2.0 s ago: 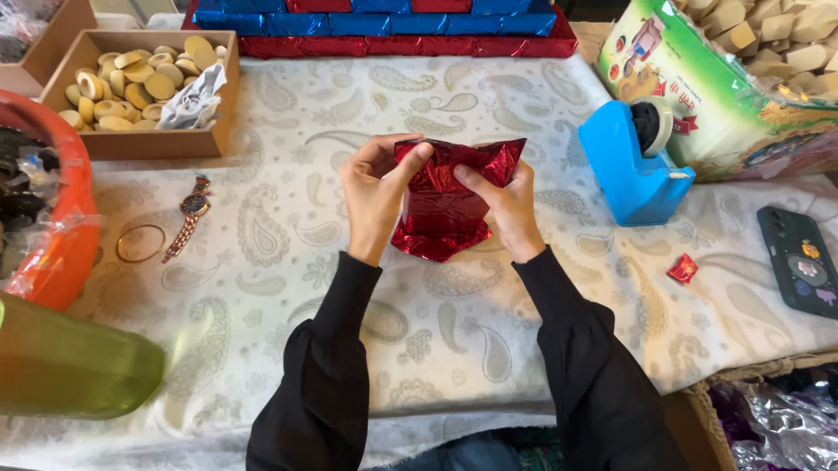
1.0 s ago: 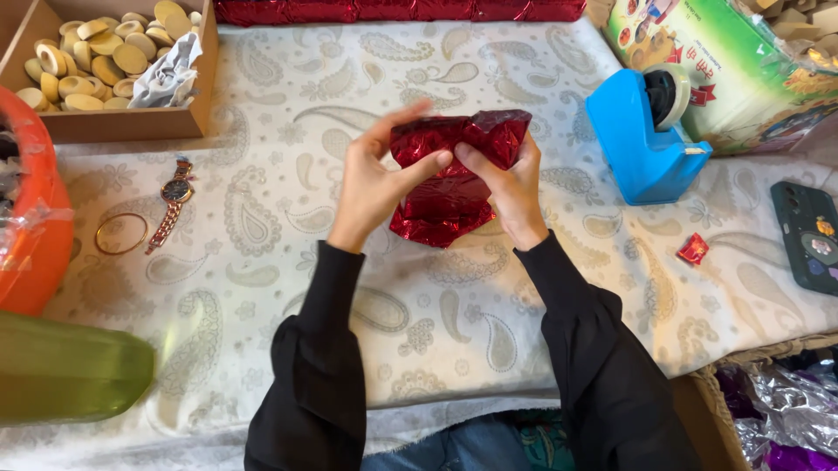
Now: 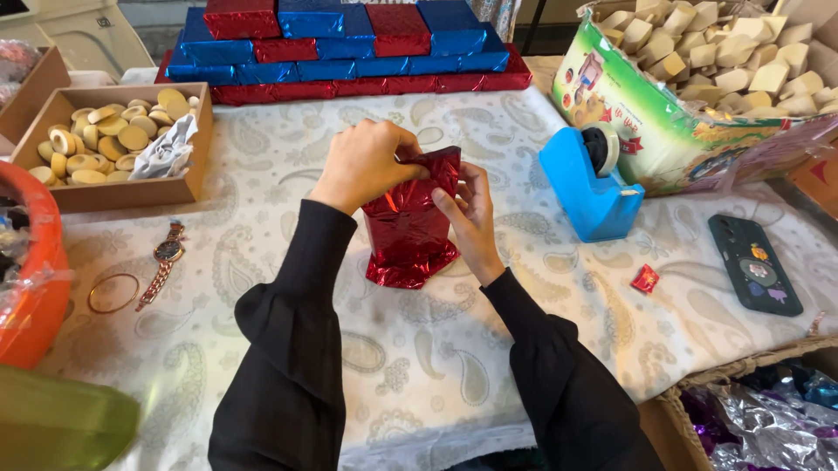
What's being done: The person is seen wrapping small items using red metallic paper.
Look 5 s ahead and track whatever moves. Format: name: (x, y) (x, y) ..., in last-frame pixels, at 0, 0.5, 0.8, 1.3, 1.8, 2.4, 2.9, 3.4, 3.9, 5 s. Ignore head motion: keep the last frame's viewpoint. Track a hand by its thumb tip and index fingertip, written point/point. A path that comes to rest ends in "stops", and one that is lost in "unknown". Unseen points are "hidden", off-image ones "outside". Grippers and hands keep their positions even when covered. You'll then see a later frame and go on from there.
left hand: (422, 172)/(413, 157) (425, 181)/(411, 154) (419, 165)/(406, 149) (391, 184)/(388, 138) (386, 188)/(385, 180) (383, 202)/(355, 152) (395, 203)/(395, 198) (380, 198)/(375, 175) (395, 204)/(396, 195) (378, 193)/(383, 189)
right hand: (438, 193)/(450, 166) (436, 190)/(458, 174) (438, 189)/(457, 164) (439, 191)/(453, 160) (435, 194)/(441, 167) (432, 194)/(436, 183) (425, 202)/(431, 186) (425, 203)/(435, 171) (423, 205)/(427, 189) (535, 210)/(615, 177)

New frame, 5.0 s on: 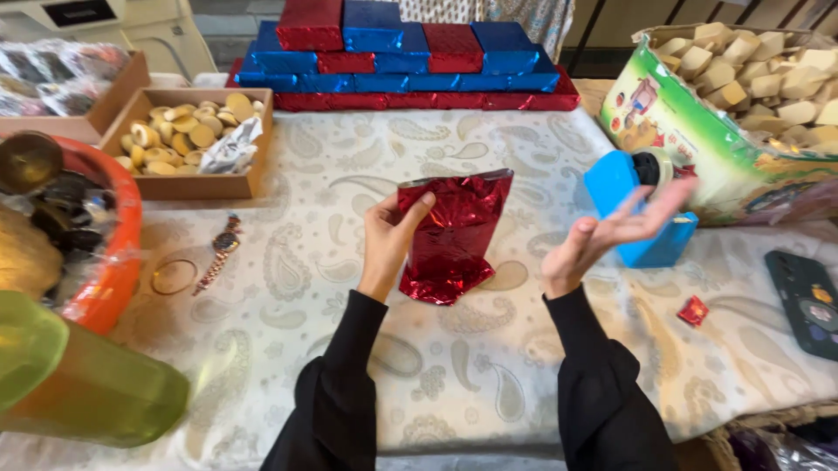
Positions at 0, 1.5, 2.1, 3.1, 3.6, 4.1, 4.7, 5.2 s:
box partly wrapped in red metallic paper: (449, 235) (451, 227) (446, 229) (454, 236) (451, 232) (458, 205) (457, 190) (449, 190)
left hand: (428, 199)/(432, 195) (444, 202)/(429, 172) (442, 197)/(428, 175) (482, 174)/(471, 171) (475, 174)/(468, 168) (472, 148)/(461, 146) (465, 139)/(457, 143) (429, 157)/(378, 93)
right hand: (588, 226)/(674, 198) (461, 218)/(503, 187) (461, 220)/(497, 189) (487, 215)/(504, 194) (489, 187)/(480, 175) (485, 150)/(485, 151) (468, 171)/(467, 141) (474, 169)/(475, 148)

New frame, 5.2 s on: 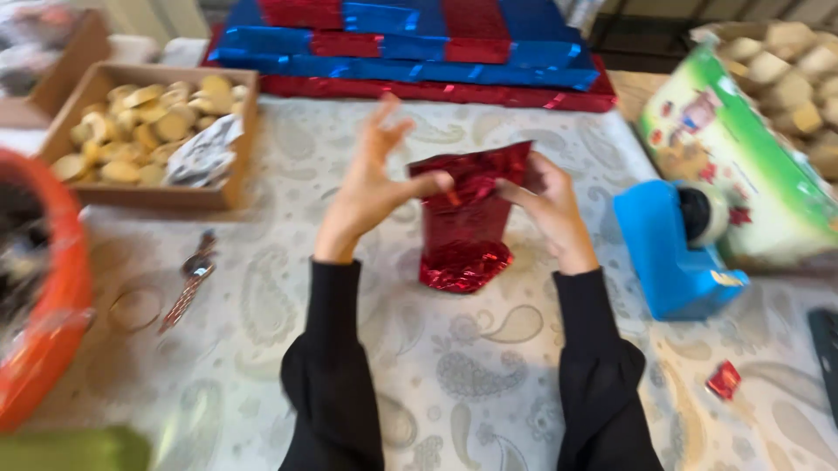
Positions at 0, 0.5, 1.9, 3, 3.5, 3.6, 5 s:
box partly wrapped in red metallic paper: (466, 217) (468, 219) (478, 260) (488, 261) (477, 261) (477, 261) (492, 247)
left hand: (445, 183)/(389, 96) (455, 171)/(448, 163) (454, 217)/(445, 208) (481, 254)/(453, 188) (461, 241)/(445, 197) (465, 242)/(457, 208) (473, 206)/(473, 186)
right hand: (498, 191)/(501, 165) (502, 177)/(502, 151) (493, 231)/(514, 195) (500, 219)/(514, 202) (497, 230)/(512, 202) (497, 232)/(512, 204) outside

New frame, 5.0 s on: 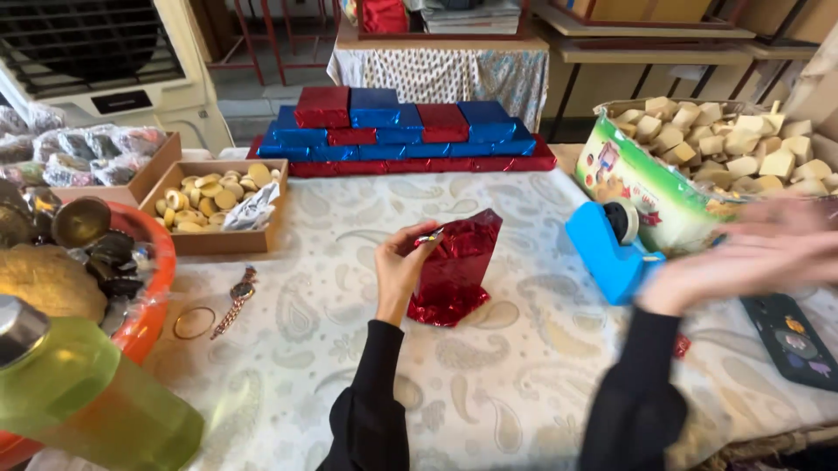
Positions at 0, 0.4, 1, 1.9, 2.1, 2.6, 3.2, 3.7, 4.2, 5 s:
box partly wrapped in red metallic paper: (453, 268) (436, 275) (444, 276) (440, 275) (436, 278) (434, 270) (439, 277) (430, 269) (422, 255) (423, 268)
left hand: (434, 237)/(432, 222) (423, 246)/(414, 228) (436, 262)/(430, 252) (406, 232)/(406, 221) (361, 175)/(358, 165) (363, 197)/(353, 178) (432, 251)/(420, 221) (427, 229)/(422, 199) (424, 207)/(404, 172) (427, 244)/(428, 172)

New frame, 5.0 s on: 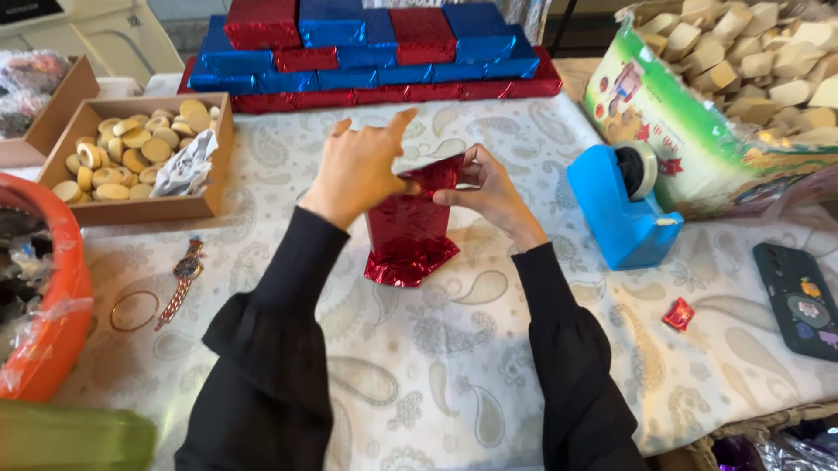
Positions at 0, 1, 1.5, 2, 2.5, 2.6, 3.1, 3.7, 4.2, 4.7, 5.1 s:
box partly wrapped in red metallic paper: (410, 225) (407, 201) (405, 204) (405, 202) (406, 203) (404, 202) (406, 208) (407, 213) (405, 216) (412, 217) (413, 217)
left hand: (413, 198)/(411, 108) (421, 161)/(418, 136) (413, 160)/(416, 141) (386, 187)/(365, 146) (394, 170)/(395, 161) (392, 166)/(395, 158) (334, 145)/(322, 121) (396, 187)/(394, 165) (400, 173)/(380, 159) (404, 172)/(399, 162) (403, 177)/(398, 169)
right hand: (438, 196)/(458, 170) (439, 191)/(454, 174) (435, 196)/(429, 183) (433, 196)/(425, 183) (431, 190)/(435, 177) (429, 187)/(447, 159) (424, 185)/(424, 176) (424, 183)/(419, 175) (431, 177)/(422, 175) (425, 184)/(417, 177) (423, 186)/(417, 180)

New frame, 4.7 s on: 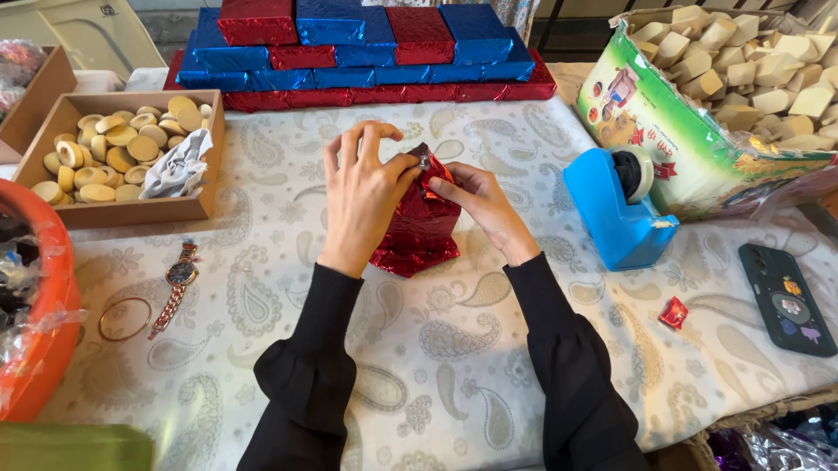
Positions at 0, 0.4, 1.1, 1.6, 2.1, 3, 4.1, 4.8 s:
left hand: (415, 172)/(410, 162) (413, 177)/(408, 168) (414, 167)/(384, 117) (412, 175)/(393, 125) (382, 185)/(355, 125) (408, 200)/(375, 116) (423, 209)/(413, 176) (422, 210)/(409, 172)
right hand: (434, 184)/(424, 176) (431, 186)/(424, 180) (426, 192)/(426, 180) (422, 189)/(424, 178) (424, 183)/(427, 178) (430, 187)/(434, 183) (432, 186)/(431, 170) (437, 200)/(441, 174)

